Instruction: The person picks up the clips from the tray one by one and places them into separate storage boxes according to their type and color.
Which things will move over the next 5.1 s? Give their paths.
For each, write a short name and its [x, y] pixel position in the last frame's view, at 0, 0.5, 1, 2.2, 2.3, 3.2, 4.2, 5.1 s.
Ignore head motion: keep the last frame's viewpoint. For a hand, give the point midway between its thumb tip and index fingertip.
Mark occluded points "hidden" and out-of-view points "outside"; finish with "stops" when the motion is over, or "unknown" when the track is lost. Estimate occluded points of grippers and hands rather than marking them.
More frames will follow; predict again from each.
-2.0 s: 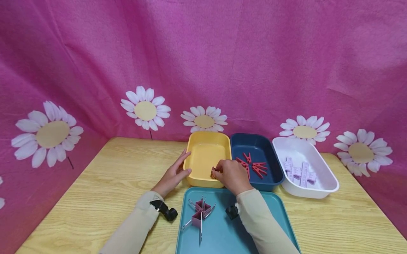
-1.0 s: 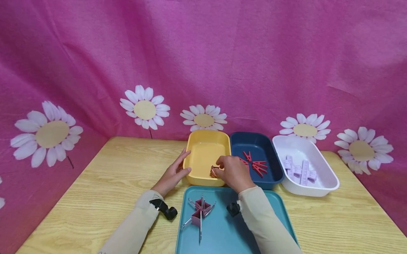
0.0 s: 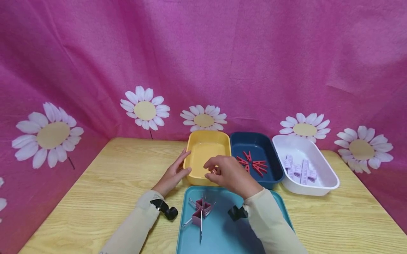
pink binder clip: [198, 217] [198, 217] [198, 217] [197, 215] [197, 215] [199, 214] [198, 210] [203, 183]
right hand: [207, 171] [198, 185] [198, 197] [197, 213] [197, 213] [198, 214] [197, 206] [203, 179]

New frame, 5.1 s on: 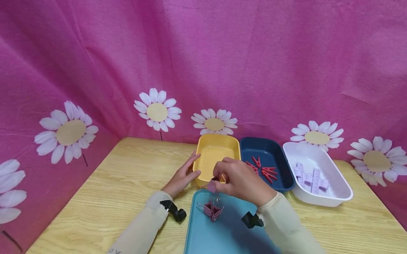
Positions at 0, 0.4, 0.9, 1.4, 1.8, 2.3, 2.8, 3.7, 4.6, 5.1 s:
pink binder clip: [212, 186] [212, 174] [212, 166] [215, 167] [216, 173] stops
right hand: [214, 182] [213, 171] [213, 163] [215, 164] [215, 169] [217, 169] [217, 169] [222, 169] stops

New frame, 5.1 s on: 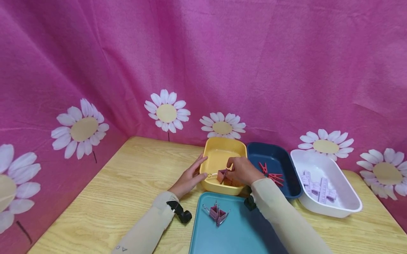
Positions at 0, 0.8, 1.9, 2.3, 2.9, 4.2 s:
right hand: [228, 170] [232, 170] [226, 189] [224, 197] [222, 207] [223, 208]

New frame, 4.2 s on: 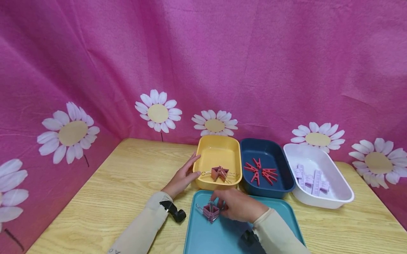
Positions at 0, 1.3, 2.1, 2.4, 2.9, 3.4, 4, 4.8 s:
pink binder clip: [215, 212] [215, 212] [216, 211] [218, 208] [223, 191] [224, 185] [225, 173] [226, 160]
right hand: [217, 206] [214, 206] [216, 207] [218, 202] [223, 190] [224, 182] [226, 169] [225, 159]

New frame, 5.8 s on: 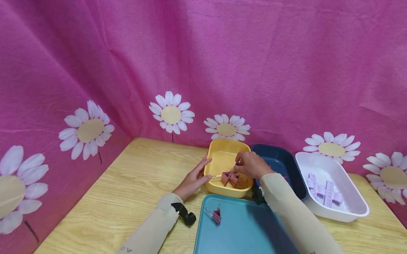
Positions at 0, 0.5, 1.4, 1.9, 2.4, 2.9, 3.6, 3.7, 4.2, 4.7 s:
right hand: [236, 165] [236, 167] [234, 168] [235, 170] [235, 170] [236, 166] [234, 170] [234, 172] [229, 180] [227, 185]

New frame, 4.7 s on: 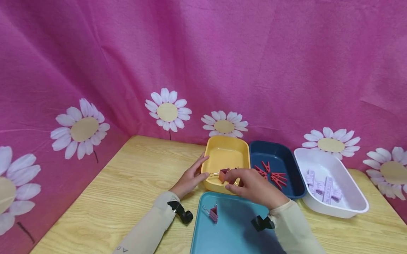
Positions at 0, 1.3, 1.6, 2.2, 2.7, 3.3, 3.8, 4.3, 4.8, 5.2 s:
pink binder clip: [214, 214] [214, 214] [213, 213] [213, 211] [213, 211] [211, 203] [212, 195] [220, 181] [228, 173] [232, 166]
right hand: [225, 183] [214, 209] [212, 210] [214, 211] [213, 211] [213, 203] [213, 196] [222, 180] [230, 172] [234, 164]

